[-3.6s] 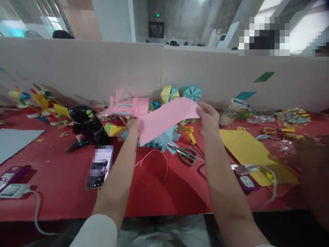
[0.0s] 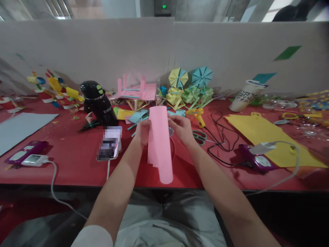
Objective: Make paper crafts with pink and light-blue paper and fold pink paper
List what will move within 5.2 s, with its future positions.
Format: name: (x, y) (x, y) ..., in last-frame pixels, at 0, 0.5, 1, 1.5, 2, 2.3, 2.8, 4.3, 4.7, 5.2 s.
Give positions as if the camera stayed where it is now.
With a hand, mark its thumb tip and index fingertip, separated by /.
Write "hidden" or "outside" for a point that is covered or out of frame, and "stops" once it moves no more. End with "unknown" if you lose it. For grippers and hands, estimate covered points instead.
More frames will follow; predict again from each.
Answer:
pink paper sheet: (161, 143) (170, 138) (173, 143) (175, 143) (176, 142) (176, 143) (176, 142) (170, 140) stops
left hand: (154, 118)/(160, 119) (163, 123)/(162, 118) (159, 118)/(158, 118) (162, 119)/(160, 118) (162, 118)/(159, 117) (161, 117)/(159, 117) (162, 117)/(159, 117) (157, 119)/(155, 118) (159, 120)/(157, 119) (157, 118)/(155, 118)
right hand: (167, 117)/(167, 121) (172, 121)/(173, 118) (174, 125)/(174, 120) (178, 124)/(179, 119) (180, 123)/(182, 119) (180, 123)/(181, 119) (180, 122)/(181, 119) (184, 117)/(185, 119) (185, 115)/(186, 120) (181, 118)/(186, 126)

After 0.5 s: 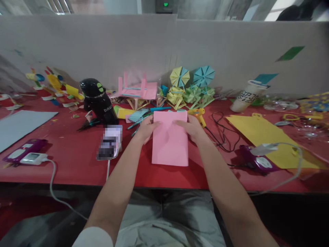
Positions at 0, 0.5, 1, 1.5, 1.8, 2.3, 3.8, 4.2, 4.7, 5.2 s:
pink paper sheet: (170, 138) (173, 143) (176, 143) (177, 142) (177, 143) (177, 142) (171, 139) (171, 141) (171, 139) (169, 137)
left hand: (164, 122)/(163, 118) (160, 117)/(159, 118) (163, 118)/(160, 117) (163, 117)/(160, 116) (163, 117)/(160, 116) (163, 116)/(160, 116) (158, 119)/(156, 117) (160, 119)/(158, 119) (158, 118)/(155, 117) (155, 117)/(154, 116)
right hand: (173, 121)/(174, 117) (175, 125)/(175, 119) (179, 123)/(180, 119) (181, 122)/(183, 118) (181, 122)/(182, 118) (181, 122)/(182, 119) (185, 117)/(186, 118) (187, 114)/(187, 119) (182, 117)/(187, 126) (182, 117)/(183, 126)

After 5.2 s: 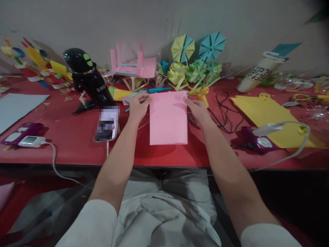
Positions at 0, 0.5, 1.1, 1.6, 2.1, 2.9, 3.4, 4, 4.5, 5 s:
pink paper sheet: (168, 119) (168, 118) (169, 119) (172, 120) (172, 121) (170, 117) (169, 114) (169, 113) (166, 109) (164, 106)
left hand: (153, 97)/(152, 97) (151, 97)/(149, 96) (154, 98)/(151, 97) (156, 99)/(154, 99) (157, 99)/(155, 99) (154, 97)/(152, 96) (152, 96)/(150, 96) (149, 96)/(148, 95) (145, 93)/(144, 93) (142, 92)/(140, 92)
right hand: (182, 97)/(183, 108) (179, 102)/(182, 109) (184, 96)/(186, 107) (186, 95)/(186, 101) (188, 95)/(187, 100) (182, 98)/(185, 104) (180, 99)/(184, 106) (179, 101)/(184, 109) (178, 102)/(184, 110) (178, 104)/(183, 110)

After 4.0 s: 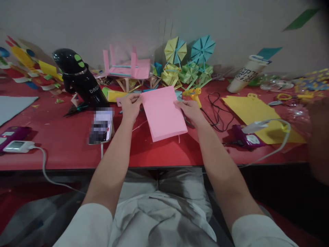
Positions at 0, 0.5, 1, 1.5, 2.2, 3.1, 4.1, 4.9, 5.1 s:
pink paper sheet: (163, 114) (160, 110) (158, 107) (157, 106) (166, 140) (158, 138) (156, 135) (162, 134) (168, 133)
left hand: (143, 97)/(142, 96) (140, 94)/(138, 94) (136, 93)/(135, 93) (135, 92)/(133, 94) (155, 116)/(154, 115) (149, 119)/(153, 120) (147, 117)/(150, 118) (143, 119)/(144, 120) (139, 119)/(139, 120)
right hand: (173, 102)/(178, 109) (172, 103)/(178, 110) (172, 105)/(177, 110) (173, 106)/(177, 111) (176, 126)/(177, 125) (168, 119)/(166, 120) (169, 119)/(169, 121) (177, 118)/(175, 119) (182, 116)/(181, 117)

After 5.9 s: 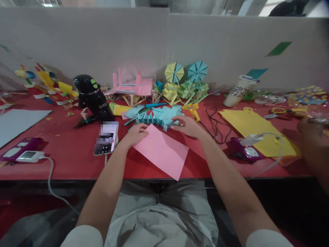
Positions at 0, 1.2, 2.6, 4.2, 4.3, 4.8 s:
pink paper sheet: (161, 150) (164, 145) (161, 131) (159, 147) stops
light-blue pleated paper craft: (153, 120) (154, 111) stops
left hand: (148, 134)/(150, 130) (151, 129)/(151, 129) (151, 119)/(148, 123) (154, 132)/(155, 133) stops
right hand: (171, 127)/(170, 120) (164, 128)/(162, 124) (171, 120)/(176, 119) (179, 131)/(184, 134) (180, 132)/(184, 133) (182, 130)/(184, 134)

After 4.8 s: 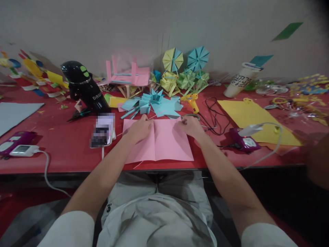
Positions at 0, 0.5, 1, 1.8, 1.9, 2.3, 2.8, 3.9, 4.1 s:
pink paper sheet: (156, 139) (156, 140) (156, 139) (157, 135) (157, 135) (157, 135) (155, 132) stops

